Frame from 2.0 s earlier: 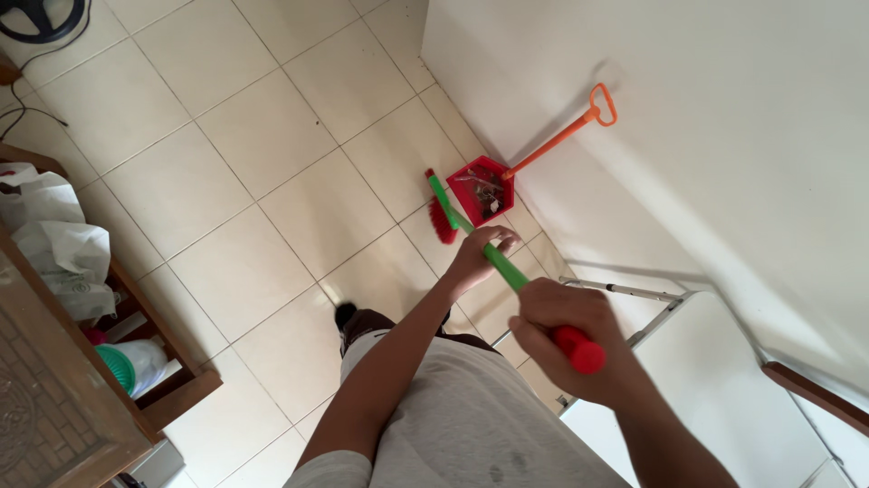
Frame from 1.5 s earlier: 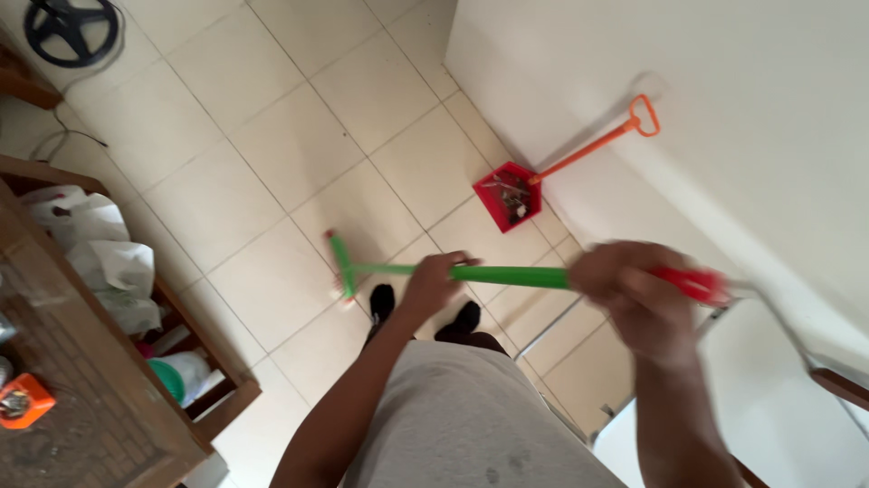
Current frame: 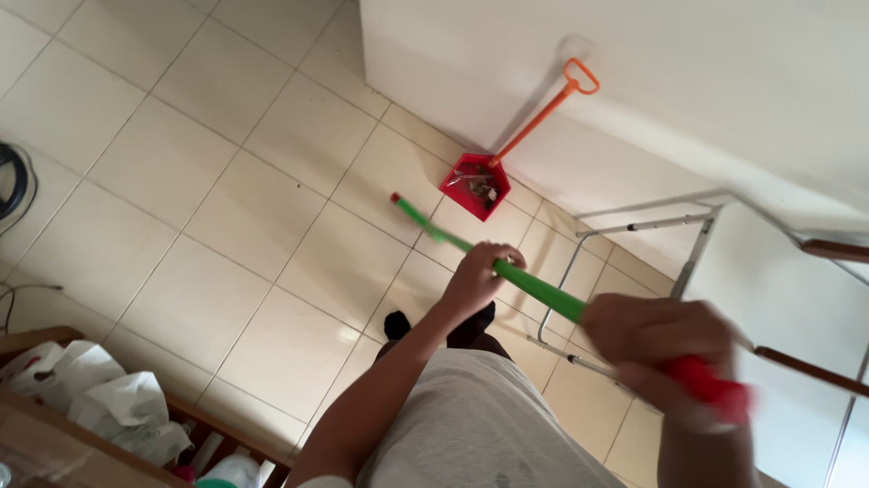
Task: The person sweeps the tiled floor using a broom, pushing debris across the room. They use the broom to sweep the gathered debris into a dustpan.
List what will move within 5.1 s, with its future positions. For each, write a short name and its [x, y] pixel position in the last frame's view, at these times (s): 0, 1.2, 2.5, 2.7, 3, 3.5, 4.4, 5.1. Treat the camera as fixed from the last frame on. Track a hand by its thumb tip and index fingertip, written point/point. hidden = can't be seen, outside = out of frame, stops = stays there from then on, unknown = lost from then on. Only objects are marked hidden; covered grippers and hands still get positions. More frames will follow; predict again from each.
green broom with red bristles: [508, 271] [469, 265] [441, 165] [463, 170] [481, 186] [503, 238] [468, 267] [483, 284]
left hand: [516, 267]/[521, 267] [484, 256]/[484, 255] [453, 179]/[436, 179] [476, 188]/[453, 187] [491, 196]/[470, 200] [506, 243]/[488, 253] [482, 270]/[455, 275] [482, 269]/[467, 290]
right hand: [608, 364]/[651, 381] [535, 295]/[526, 298] [465, 198]/[466, 199] [486, 195]/[489, 204] [514, 214]/[514, 221] [566, 260]/[557, 260] [513, 334]/[535, 355] [608, 268]/[598, 285]

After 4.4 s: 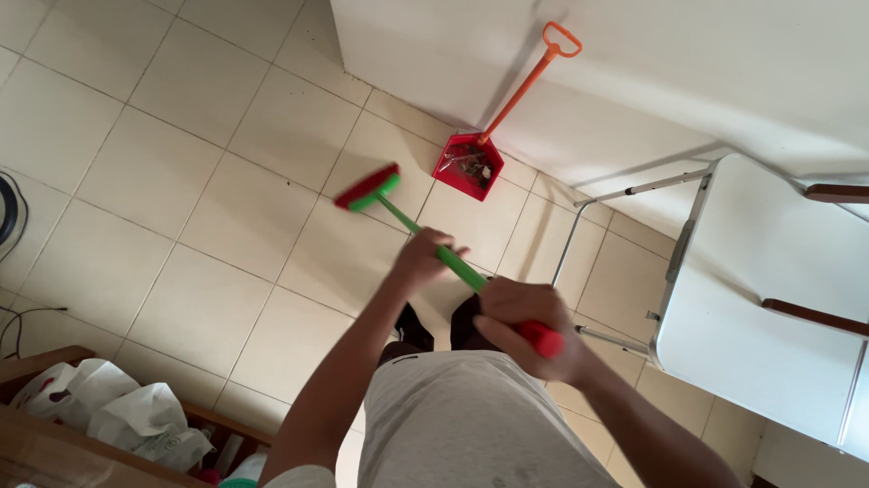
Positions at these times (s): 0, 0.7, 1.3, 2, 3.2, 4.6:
green broom with red bristles: [445, 255] [464, 270] [635, 250] [729, 236] [605, 327] [550, 342]
left hand: [466, 255]/[440, 263] [465, 254]/[453, 277] [626, 237]/[619, 235] [696, 218]/[684, 240] [571, 311]/[569, 304] [524, 324]/[523, 325]
right hand: [486, 322]/[510, 341] [586, 243]/[577, 261] [759, 276]/[759, 291] outside [695, 272]/[719, 281] [646, 302]/[641, 313]

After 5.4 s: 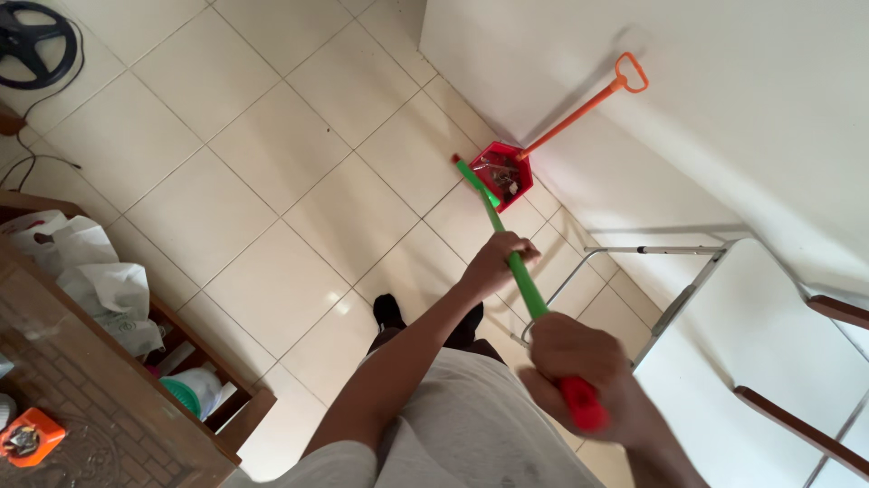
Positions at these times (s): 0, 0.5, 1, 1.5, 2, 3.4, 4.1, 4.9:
green broom with red bristles: [516, 263] [350, 281] [346, 287] [301, 261] [273, 238] [363, 222] [372, 184] [431, 262]
left hand: [535, 257]/[532, 260] [372, 273]/[371, 280] [384, 271]/[386, 269] [340, 246]/[337, 254] [313, 233]/[306, 230] [410, 232]/[390, 247] [400, 183]/[384, 185] [451, 252]/[429, 274]
right hand: [524, 370]/[561, 379] [447, 253]/[457, 288] [369, 318]/[375, 333] [384, 273]/[398, 297] [276, 271]/[277, 268] [371, 252]/[393, 271] [372, 228]/[381, 243] [589, 290]/[572, 309]

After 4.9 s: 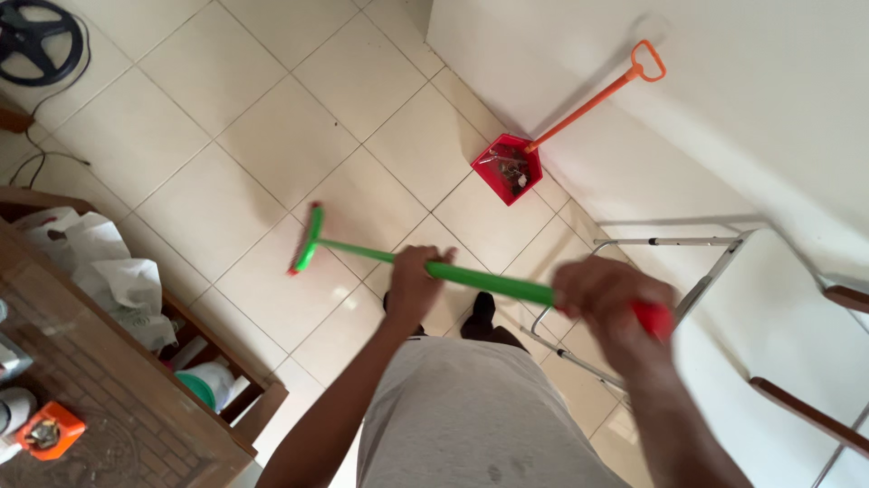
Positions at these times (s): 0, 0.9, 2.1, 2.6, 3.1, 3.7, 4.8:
green broom with red bristles: [441, 270] [641, 270] [595, 293] [655, 259] [682, 285] [635, 253] [778, 290]
left hand: [461, 255]/[439, 278] [633, 252]/[626, 250] [578, 273]/[570, 259] [643, 232]/[642, 217] [673, 272]/[651, 290] [625, 237]/[600, 252] [736, 282]/[703, 298]
right hand: [616, 306]/[594, 323] [787, 306]/[798, 347] [717, 255]/[723, 285] [756, 311]/[752, 325] outside [721, 299]/[707, 312] outside

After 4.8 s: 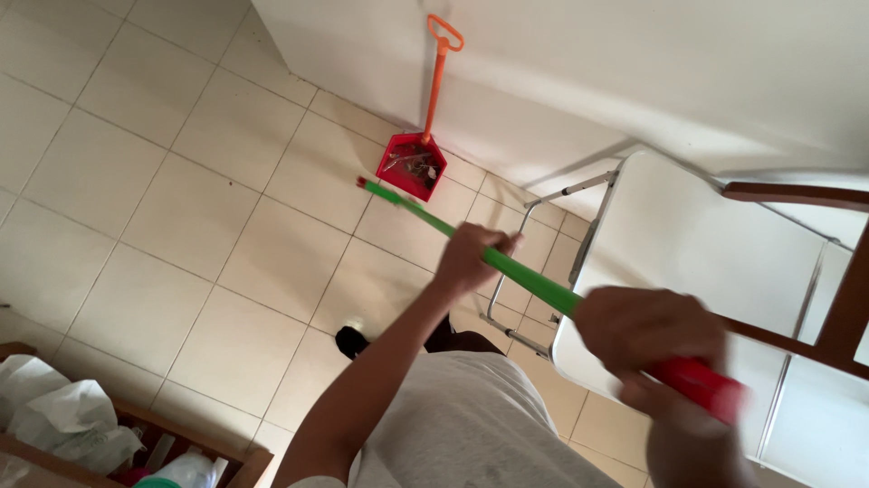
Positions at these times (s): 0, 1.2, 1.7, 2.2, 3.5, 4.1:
green broom with red bristles: [496, 259] [489, 260] [499, 255] [536, 244] [490, 230] [512, 262]
left hand: [520, 239]/[502, 265] [508, 255]/[485, 270] [514, 242]/[493, 267] [534, 239]/[535, 243] [493, 238]/[489, 244] [524, 265]/[507, 276]
right hand: [608, 384]/[633, 380] [541, 272]/[529, 291] [637, 254]/[645, 306] [700, 228]/[690, 273] [591, 215]/[585, 256] [653, 225]/[668, 279]

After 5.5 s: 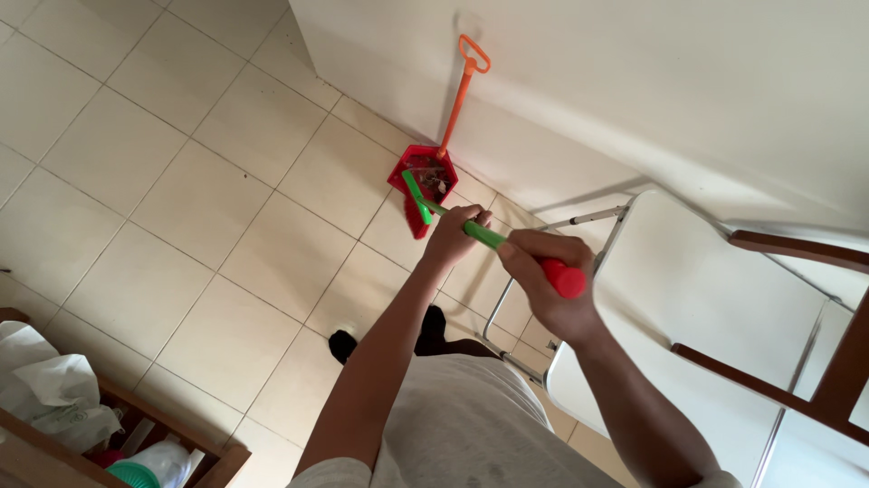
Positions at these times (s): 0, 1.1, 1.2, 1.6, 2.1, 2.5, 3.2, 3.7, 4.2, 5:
green broom with red bristles: [475, 230] [416, 265] [397, 280] [315, 365] [370, 290] [378, 270] [303, 277] [414, 249] [489, 226] [455, 285]
red dustpan with orange handle: [428, 172] [428, 172] [428, 172] [428, 172] [428, 172] [428, 172] [428, 172] [428, 172] [428, 172] [400, 158]
left hand: [491, 213]/[485, 228] [440, 236]/[434, 252] [421, 251]/[418, 265] [326, 343]/[328, 360] [394, 254]/[400, 254] [412, 234]/[412, 247] [345, 265]/[350, 269] [416, 253]/[424, 251] [454, 235]/[464, 228] [425, 70]/[439, 58]
right hand: [521, 248]/[511, 256] [506, 300]/[523, 303] [503, 268]/[535, 288] [333, 304]/[343, 324] [395, 309]/[392, 316] [429, 336]/[450, 337] [310, 291]/[300, 312] [299, 295]/[300, 284] [452, 238]/[460, 231] [440, 258]/[444, 267]

